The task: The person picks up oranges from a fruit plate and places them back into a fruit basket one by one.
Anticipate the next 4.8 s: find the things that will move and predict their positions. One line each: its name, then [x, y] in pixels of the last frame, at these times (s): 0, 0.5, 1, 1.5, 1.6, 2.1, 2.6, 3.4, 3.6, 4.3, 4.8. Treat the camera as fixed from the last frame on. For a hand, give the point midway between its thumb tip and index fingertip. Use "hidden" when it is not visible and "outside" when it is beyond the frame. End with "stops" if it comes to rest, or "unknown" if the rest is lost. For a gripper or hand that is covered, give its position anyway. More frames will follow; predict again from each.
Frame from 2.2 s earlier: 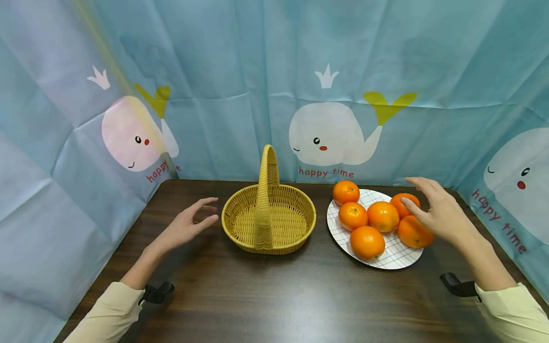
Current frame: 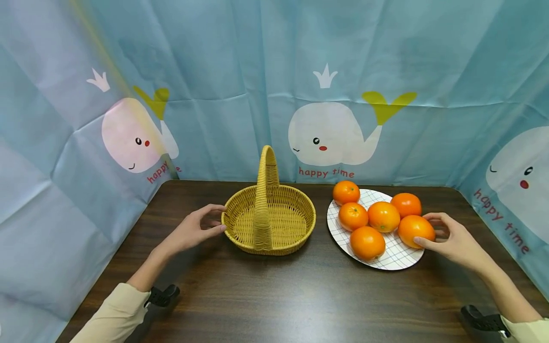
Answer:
large orange: [416, 232] [424, 229] [420, 212] [396, 201] [389, 200] [362, 197] [333, 198] [304, 211] [298, 214] [242, 214] [242, 214]
right hand: [418, 230] [429, 227] [424, 213] [400, 201] [394, 200] [365, 196] [336, 199] [304, 211] [298, 214] [304, 213] [329, 208]

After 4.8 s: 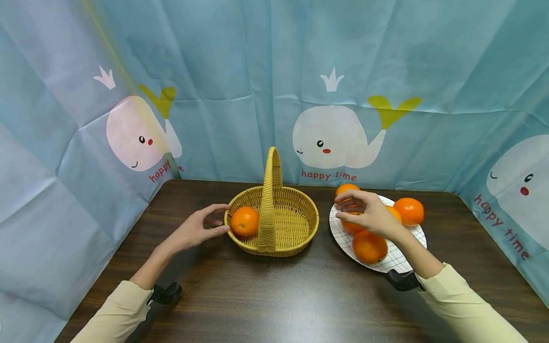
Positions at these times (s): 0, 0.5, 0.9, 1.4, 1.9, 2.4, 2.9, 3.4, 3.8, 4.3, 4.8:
reddish orange: [408, 212] [408, 212] [408, 212] [408, 212] [408, 212] [408, 212] [412, 211] [419, 211] [418, 205] [412, 193] [393, 189]
right hand: [333, 211] [360, 207] [381, 207] [413, 207] [421, 209] [413, 208] [410, 209] [419, 210] [419, 205] [413, 193] [395, 188]

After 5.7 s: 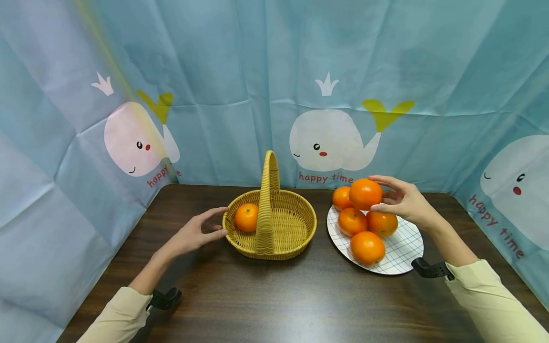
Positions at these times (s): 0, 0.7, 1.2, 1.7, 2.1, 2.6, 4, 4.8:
reddish orange: [365, 194] [355, 195] [334, 200] [315, 211] [304, 215] [281, 212] stops
right hand: [368, 194] [355, 194] [333, 200] [313, 211] [301, 215] [302, 216] [385, 206] [383, 218]

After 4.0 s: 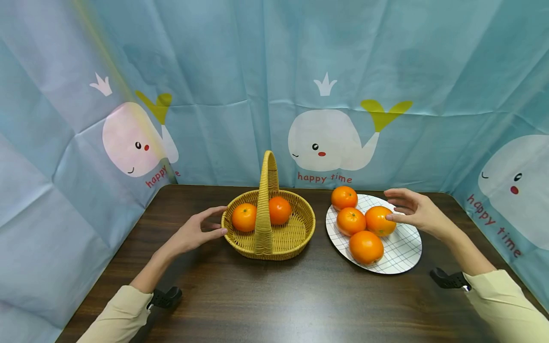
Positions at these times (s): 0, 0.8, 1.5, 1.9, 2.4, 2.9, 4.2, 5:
yellowish orange: [380, 221] [380, 221] [386, 216] [389, 209] [384, 202] [374, 198] [339, 199] [314, 211]
right hand: [383, 206] [381, 217] [387, 214] [391, 207] [385, 200] [375, 197] [338, 197] [311, 212]

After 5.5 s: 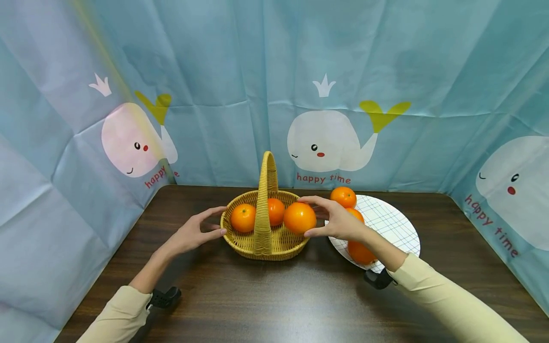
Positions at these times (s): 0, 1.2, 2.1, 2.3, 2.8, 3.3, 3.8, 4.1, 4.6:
yellowish orange: [299, 218] [261, 237] stops
large orange: [364, 250] [364, 250] [364, 250] [364, 250] [366, 248] [374, 238] [383, 222] [380, 218] [373, 212]
right hand: [296, 218] [347, 209] [371, 234] [368, 240] [363, 248] [372, 239] [383, 222] [380, 218] [373, 211]

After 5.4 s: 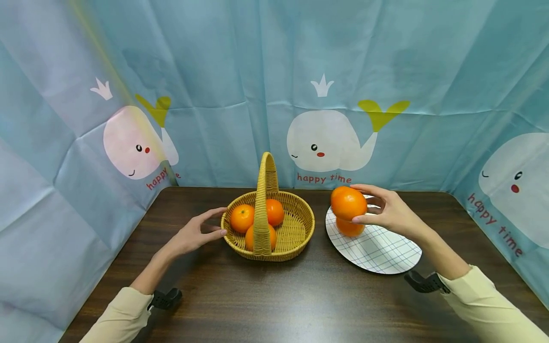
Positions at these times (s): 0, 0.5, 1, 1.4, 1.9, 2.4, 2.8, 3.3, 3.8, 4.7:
large orange: [349, 204] [333, 204] [315, 211] [307, 215] [295, 224] stops
right hand: [349, 204] [331, 204] [312, 211] [304, 215] [290, 225] [313, 214] [349, 205] [358, 213] [352, 224] [348, 222]

